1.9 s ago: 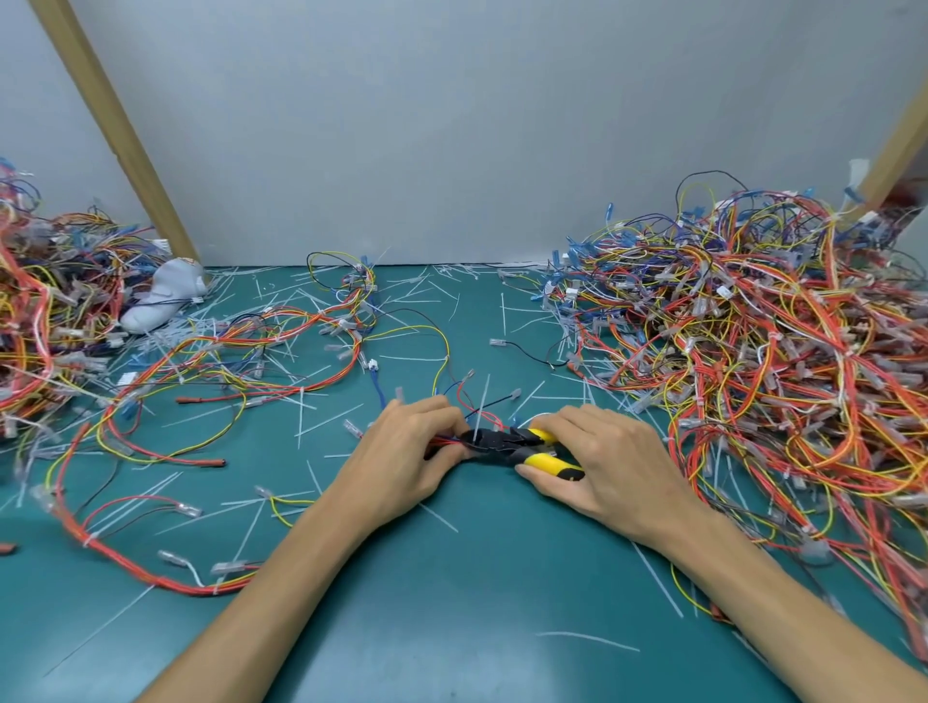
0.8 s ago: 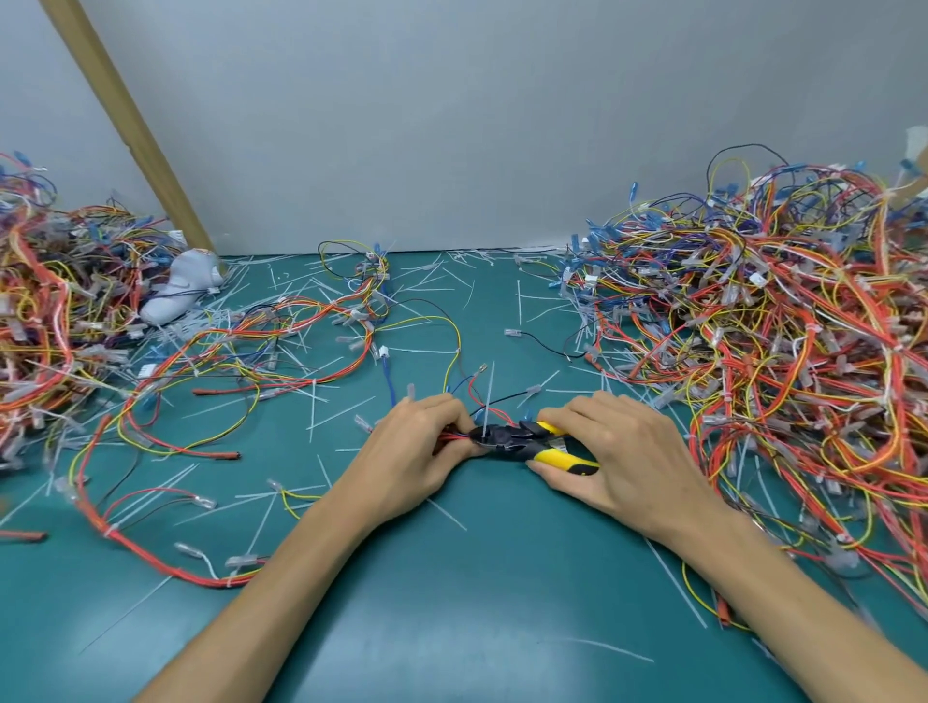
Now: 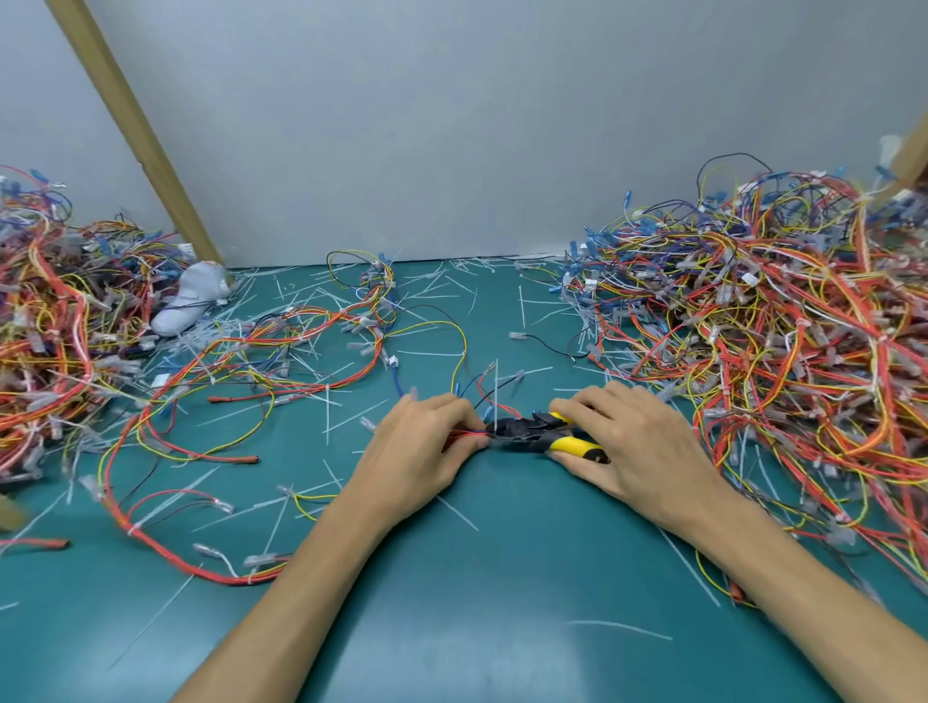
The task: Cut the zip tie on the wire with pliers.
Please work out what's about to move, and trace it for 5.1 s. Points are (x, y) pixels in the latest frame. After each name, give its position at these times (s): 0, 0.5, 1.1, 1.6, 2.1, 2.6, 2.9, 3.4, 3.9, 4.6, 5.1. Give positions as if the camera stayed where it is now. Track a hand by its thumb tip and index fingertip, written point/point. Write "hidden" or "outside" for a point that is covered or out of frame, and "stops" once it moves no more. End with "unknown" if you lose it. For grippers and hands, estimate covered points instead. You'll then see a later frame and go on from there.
right hand: (554, 452)/(561, 414) (531, 453)/(553, 425) (546, 439)/(561, 405) (546, 455)/(547, 400) (543, 450)/(557, 413) (544, 455)/(559, 426) (544, 455)/(560, 420) (546, 453)/(557, 412) (544, 452)/(559, 412) (545, 452)/(556, 412) (546, 436)/(558, 410)

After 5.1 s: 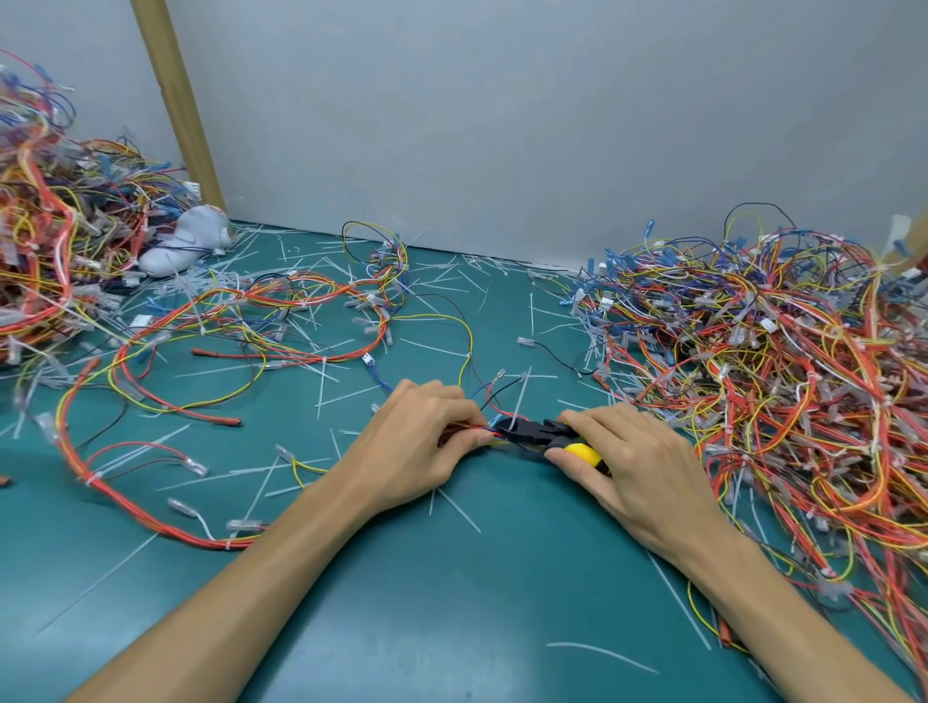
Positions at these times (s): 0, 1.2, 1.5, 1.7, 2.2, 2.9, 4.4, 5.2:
yellow and black cutting pliers: (557, 439) (571, 447) (590, 421) (597, 421) (603, 419) (525, 506) (521, 506) (558, 436)
red and yellow wire harness: (458, 429) (462, 435) (468, 439) (450, 449) (445, 451) (477, 470) (478, 463) (462, 473)
left hand: (492, 429)/(487, 434) (499, 437)/(500, 437) (511, 457)/(520, 404) (461, 359)/(481, 334) (446, 445)/(455, 437) (498, 427)/(481, 413) (482, 431)/(468, 432) (476, 433)/(470, 437)
right hand: (555, 448)/(566, 423) (547, 450)/(594, 461) (560, 433)/(601, 416) (567, 429)/(607, 394) (577, 424)/(605, 358) (492, 513)/(504, 459) (491, 531)/(503, 481) (539, 459)/(566, 437)

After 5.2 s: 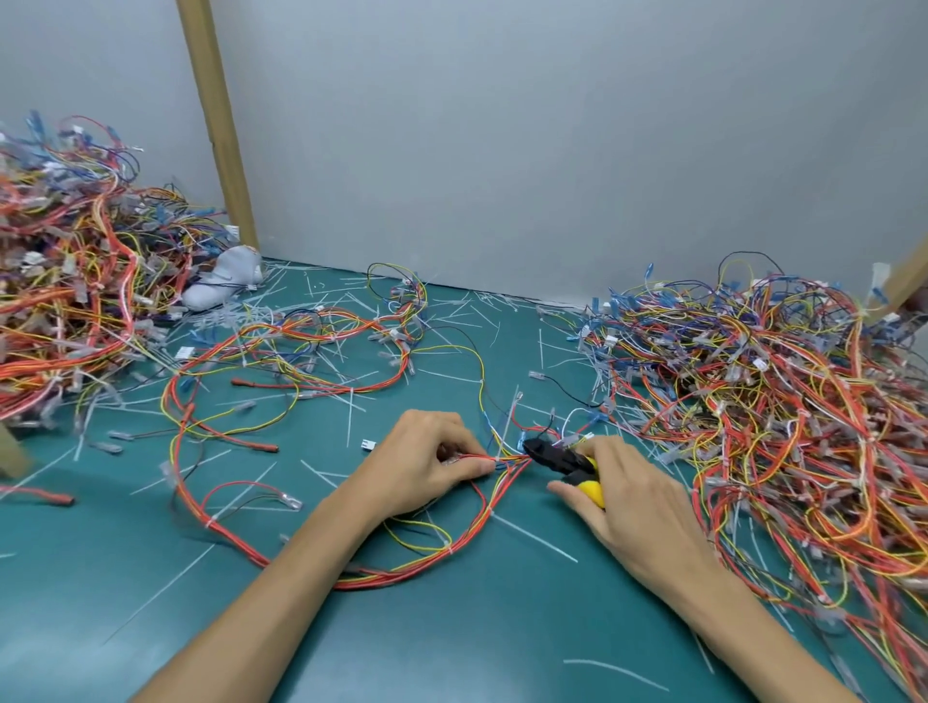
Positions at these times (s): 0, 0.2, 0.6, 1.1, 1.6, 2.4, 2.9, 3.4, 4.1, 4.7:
yellow and black cutting pliers: (571, 467) (558, 472) (542, 472) (542, 479) (544, 479) (550, 471) (550, 477) stops
right hand: (554, 488)/(578, 467) (540, 487)/(565, 465) (521, 482)/(554, 460) (527, 486)/(557, 478) (526, 487)/(558, 464) (537, 479)/(565, 458) (537, 482)/(564, 468) (539, 477)/(570, 460) (535, 486)/(568, 474) (534, 488)/(570, 486)

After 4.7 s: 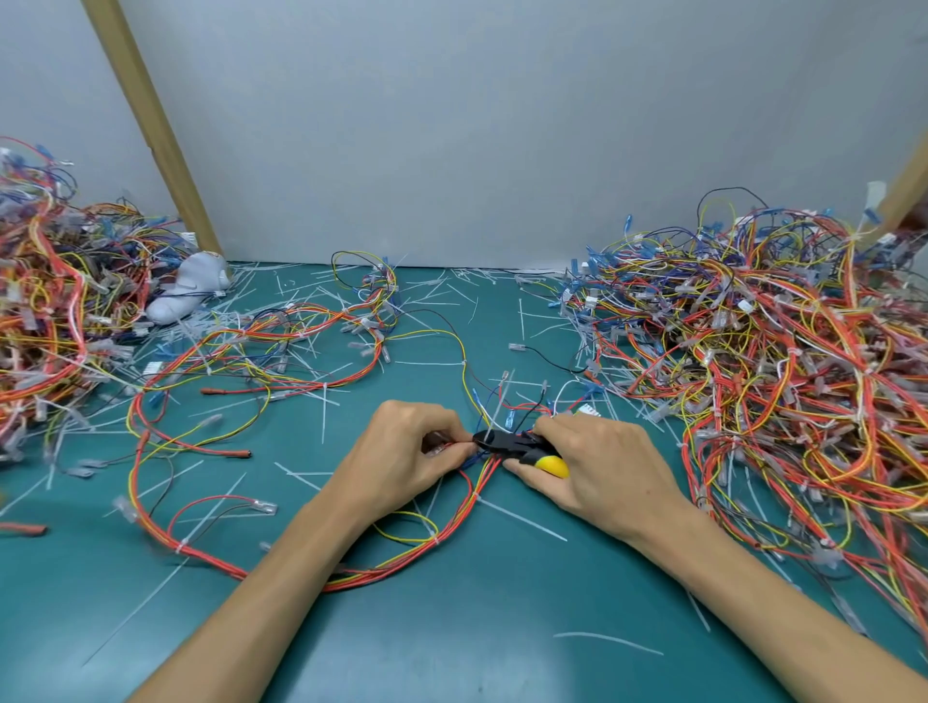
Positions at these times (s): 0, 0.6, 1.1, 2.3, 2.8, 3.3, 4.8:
yellow and black cutting pliers: (531, 451) (534, 450) (534, 449) (534, 444) (535, 433) (539, 426) (539, 435)
left hand: (471, 444)/(466, 450) (472, 447)/(469, 449) (471, 449)/(466, 452) (472, 441)/(470, 445) (470, 430)/(469, 440) (475, 412)/(471, 426) (480, 425)/(474, 436)
right hand: (511, 462)/(551, 456) (514, 458)/(548, 440) (511, 459)/(544, 444) (538, 459)/(562, 434) (509, 451)/(553, 424) (516, 434)/(558, 435) (512, 442)/(560, 448)

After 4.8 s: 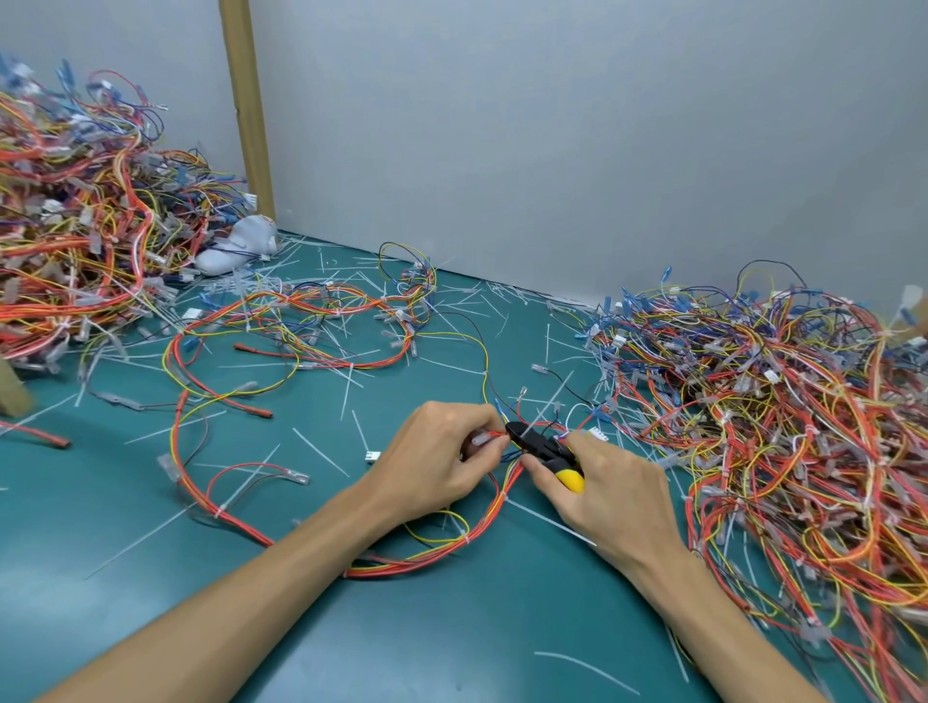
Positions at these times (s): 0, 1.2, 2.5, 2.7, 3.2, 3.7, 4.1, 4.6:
yellow and black cutting pliers: (555, 458) (562, 453) (646, 430) (675, 434) (669, 441) (647, 434) (646, 433) (619, 423)
red and yellow wire harness: (496, 493) (498, 485) (490, 493) (495, 492) (482, 455) (471, 436) (478, 450) (457, 414)
left hand: (501, 436)/(493, 445) (503, 427)/(492, 440) (460, 361)/(475, 347) (507, 515)/(484, 489) (483, 465)/(475, 463) (466, 435)/(466, 441) (476, 440)/(466, 461) (461, 387)/(460, 432)
right hand: (529, 458)/(571, 474) (535, 454)/(576, 466) (606, 438)/(624, 438) (635, 440)/(635, 425) (632, 425)/(642, 461) (608, 436)/(629, 457) (608, 437)/(619, 457) (577, 440)/(617, 464)

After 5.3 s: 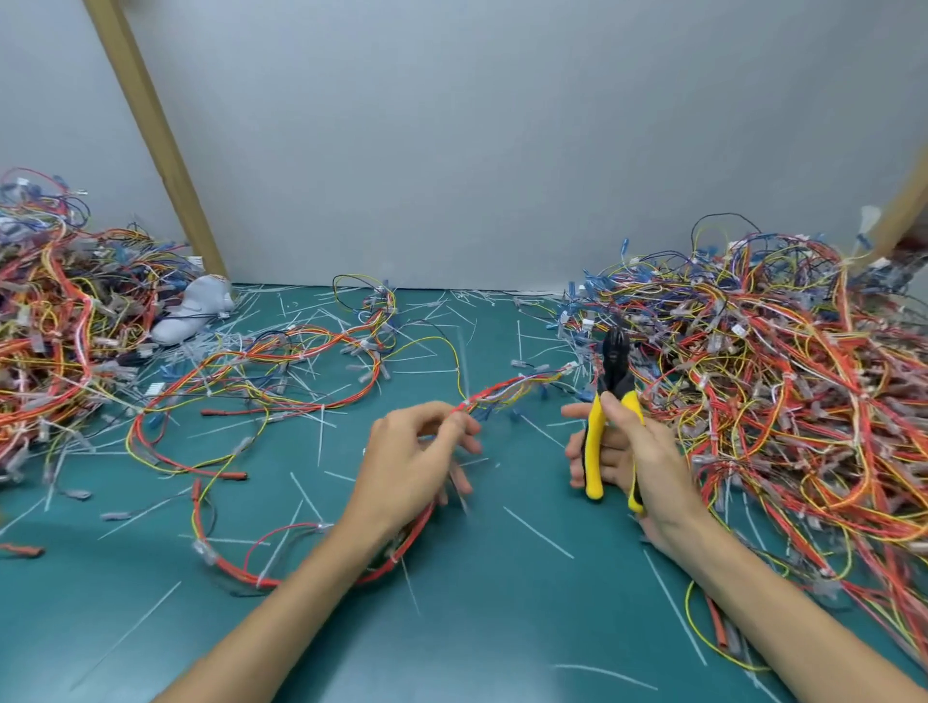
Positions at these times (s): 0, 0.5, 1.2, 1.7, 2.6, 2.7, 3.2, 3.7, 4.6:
yellow and black cutting pliers: (615, 403) (614, 402) (614, 404) (618, 404) (636, 398) (634, 398) (630, 398) (572, 432) (538, 446)
red and yellow wire harness: (448, 452) (434, 477) (457, 484) (451, 483) (447, 479) (448, 479) (446, 479) (445, 483) (454, 487)
left hand: (457, 416)/(475, 435) (464, 432)/(455, 451) (472, 440)/(485, 446) (467, 435)/(473, 452) (463, 431)/(470, 448) (465, 432)/(470, 450) (464, 433)/(468, 451) (464, 432)/(481, 447) (473, 441)/(494, 464)
right hand: (599, 390)/(563, 410) (587, 422)/(585, 441) (578, 437)/(603, 441) (592, 447)/(585, 433) (612, 452)/(611, 431) (610, 452)/(610, 431) (607, 452)/(607, 431) (563, 465)/(566, 436) (545, 484)/(552, 450)

